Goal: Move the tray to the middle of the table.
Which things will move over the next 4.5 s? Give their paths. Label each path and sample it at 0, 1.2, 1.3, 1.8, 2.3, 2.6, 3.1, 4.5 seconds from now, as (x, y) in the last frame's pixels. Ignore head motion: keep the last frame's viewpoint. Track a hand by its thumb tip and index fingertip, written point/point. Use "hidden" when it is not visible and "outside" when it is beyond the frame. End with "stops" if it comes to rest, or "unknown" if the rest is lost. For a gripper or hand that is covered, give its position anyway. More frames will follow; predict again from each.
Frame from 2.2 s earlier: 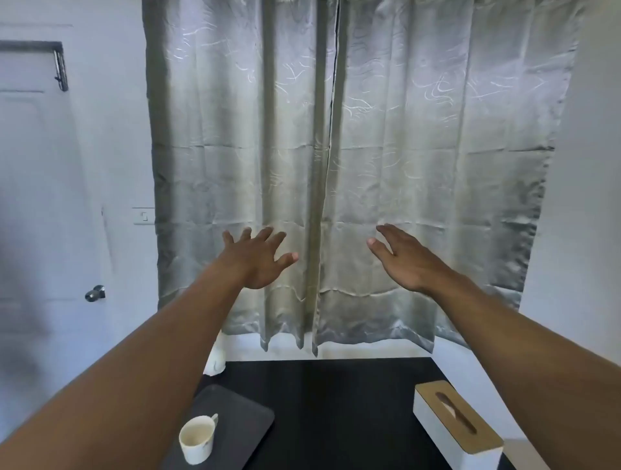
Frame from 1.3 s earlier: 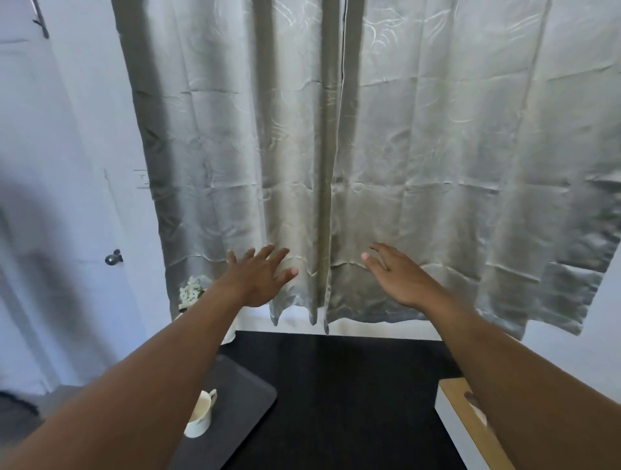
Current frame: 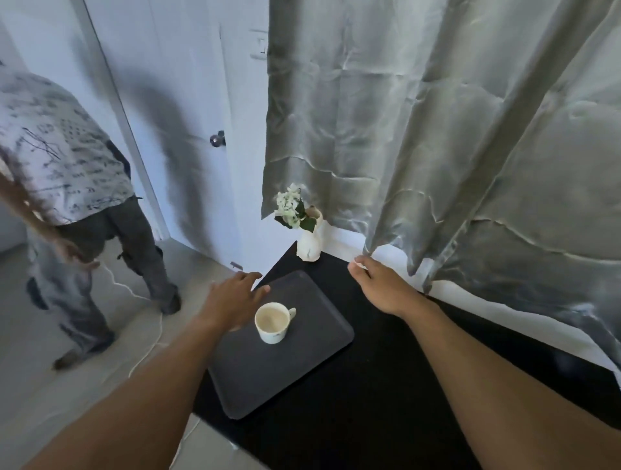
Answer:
dark gray tray: (277, 342) (273, 336) (274, 337) (279, 337) (323, 311) (349, 310) (367, 312) (363, 315)
white cup: (273, 323) (272, 322) (273, 323) (277, 323) (325, 299) (353, 297) (373, 299) (369, 299)
left hand: (266, 285)/(259, 274) (214, 356)/(204, 362) (212, 358)/(202, 360) (207, 354)/(204, 351) (259, 300)/(257, 298) (291, 288)/(289, 285) (318, 278)/(317, 274) (323, 281)/(316, 274)
right hand: (351, 261)/(355, 255) (324, 312)/(328, 303) (324, 310)/(328, 300) (337, 310)/(337, 303) (389, 309)/(387, 310) (414, 320)/(414, 319) (431, 335)/(430, 333) (427, 332)/(434, 334)

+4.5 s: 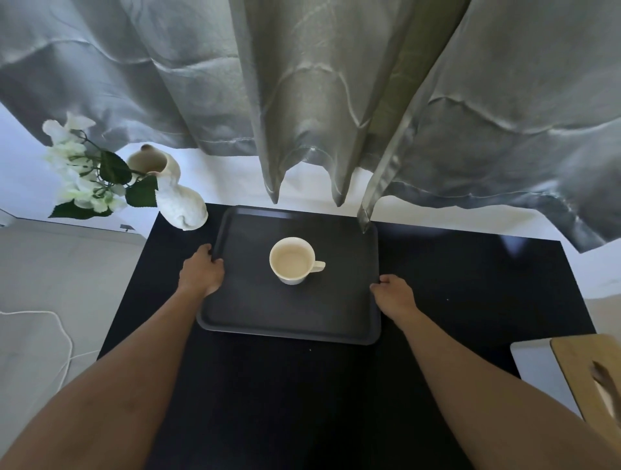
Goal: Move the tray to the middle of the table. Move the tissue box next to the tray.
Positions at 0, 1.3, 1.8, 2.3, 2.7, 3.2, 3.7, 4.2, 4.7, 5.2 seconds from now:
white tissue box with wooden lid: (577, 383) (577, 383) (550, 385) (533, 383) (529, 370) (483, 318) (438, 266) (432, 245) stops
left hand: (219, 261)/(208, 248) (484, 319)/(485, 329) (601, 373)/(581, 336) (608, 371)/(583, 332) (602, 369)/(571, 329) (523, 329)/(482, 300) (444, 269)/(419, 258) (435, 244)/(411, 233) (437, 231)/(407, 226) (432, 236)/(404, 229)
right hand: (375, 284)/(383, 276) (620, 413)/(600, 417) outside outside outside (606, 366)/(597, 357) (534, 273)/(527, 266) (514, 246)/(509, 239) (508, 234)/(501, 237) (517, 237)/(510, 243)

